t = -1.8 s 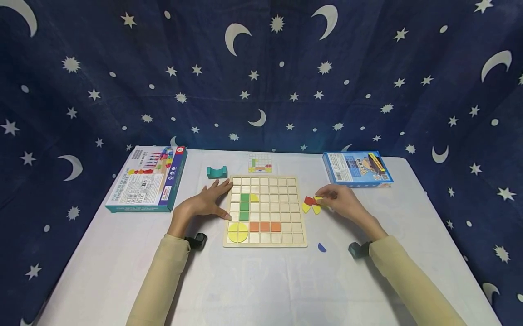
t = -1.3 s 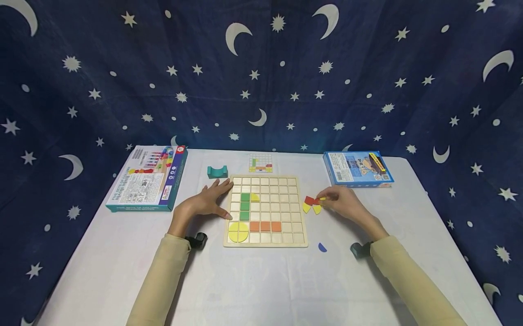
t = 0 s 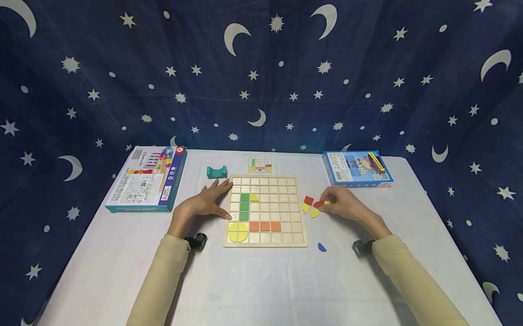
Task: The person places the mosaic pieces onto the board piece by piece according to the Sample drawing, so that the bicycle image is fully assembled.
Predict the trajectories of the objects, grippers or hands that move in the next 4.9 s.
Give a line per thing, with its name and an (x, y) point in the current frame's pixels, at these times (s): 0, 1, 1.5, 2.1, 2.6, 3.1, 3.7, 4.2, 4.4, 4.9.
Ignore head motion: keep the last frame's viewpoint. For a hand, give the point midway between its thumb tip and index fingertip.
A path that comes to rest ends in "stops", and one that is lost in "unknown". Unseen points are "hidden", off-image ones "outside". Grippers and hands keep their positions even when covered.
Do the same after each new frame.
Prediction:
red quarter-circle tile: (319, 204) (296, 208) (288, 215) stops
right hand: (322, 207) (299, 208) (290, 213) (287, 216) (294, 210) (312, 201) stops

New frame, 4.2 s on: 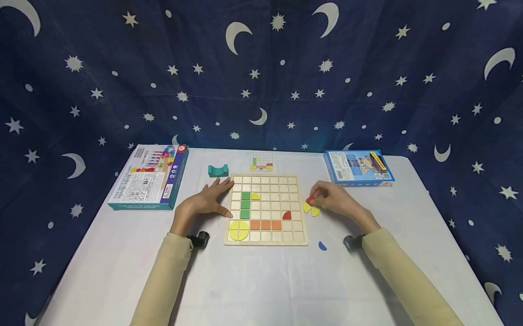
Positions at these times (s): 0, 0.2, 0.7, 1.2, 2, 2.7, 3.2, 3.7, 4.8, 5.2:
red square tile: (311, 199) (312, 201) (310, 202) (304, 208) (296, 214) stops
yellow quarter-circle tile: (315, 212) (315, 212) (315, 212) hidden hidden hidden (313, 210) (315, 211) (308, 217) (299, 220)
right hand: (313, 201) (316, 199) (313, 202) (308, 209) (299, 217) (306, 211) (315, 212) (316, 214) (311, 217) (302, 220)

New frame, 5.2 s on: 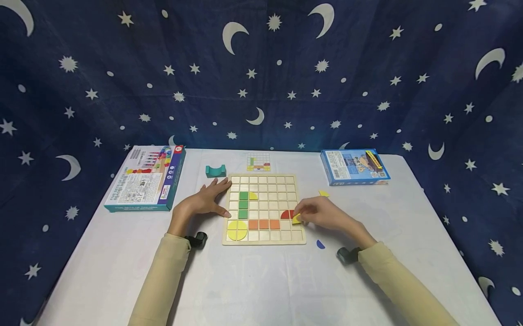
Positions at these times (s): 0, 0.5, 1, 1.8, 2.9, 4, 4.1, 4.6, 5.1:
yellow quarter-circle tile: (297, 219) (288, 223) stops
yellow quarter-circle tile: hidden hidden hidden hidden (306, 207) (303, 217) (301, 218) (294, 223) (295, 225)
right hand: (300, 219) (290, 222) (287, 225) (302, 212) (308, 209) (305, 214) (304, 215) (296, 224) (295, 222)

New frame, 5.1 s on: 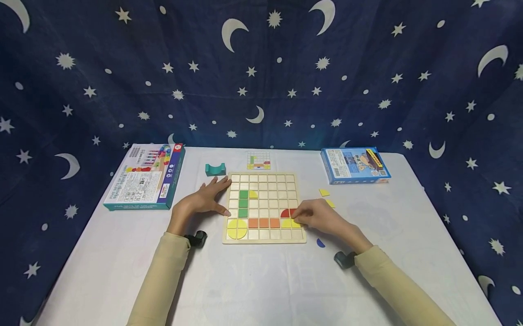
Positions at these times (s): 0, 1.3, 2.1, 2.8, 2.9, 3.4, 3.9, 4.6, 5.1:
yellow quarter-circle tile: (324, 193) (324, 192) (320, 195) (313, 205) (310, 206) (303, 211) (299, 214) (287, 232) (286, 233)
right hand: (296, 221) (325, 194) (322, 197) (311, 205) (310, 208) (303, 210) (298, 216) (288, 233) (289, 235)

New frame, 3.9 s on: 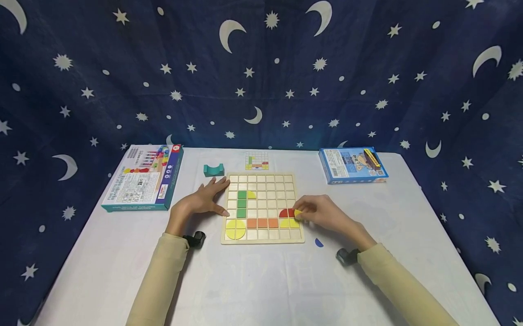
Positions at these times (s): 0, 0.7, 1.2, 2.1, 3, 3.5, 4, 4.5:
yellow quarter-circle tile: (297, 214) (286, 232) stops
yellow quarter-circle tile: (326, 206) (326, 206) (326, 206) (326, 206) (327, 207) (327, 210) (321, 214) (308, 225)
right hand: (297, 216) (286, 233) (287, 235) (293, 233) (328, 208) (329, 212) (322, 217) (310, 224)

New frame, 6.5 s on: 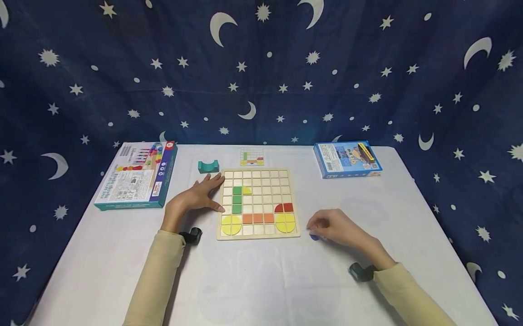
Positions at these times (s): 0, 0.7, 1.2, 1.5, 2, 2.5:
small blue semicircle tile: (314, 237) (313, 235) (301, 235) (289, 227) (269, 223) (257, 229)
right hand: (311, 231) (314, 238) (303, 237) (291, 229) (272, 225) (260, 230)

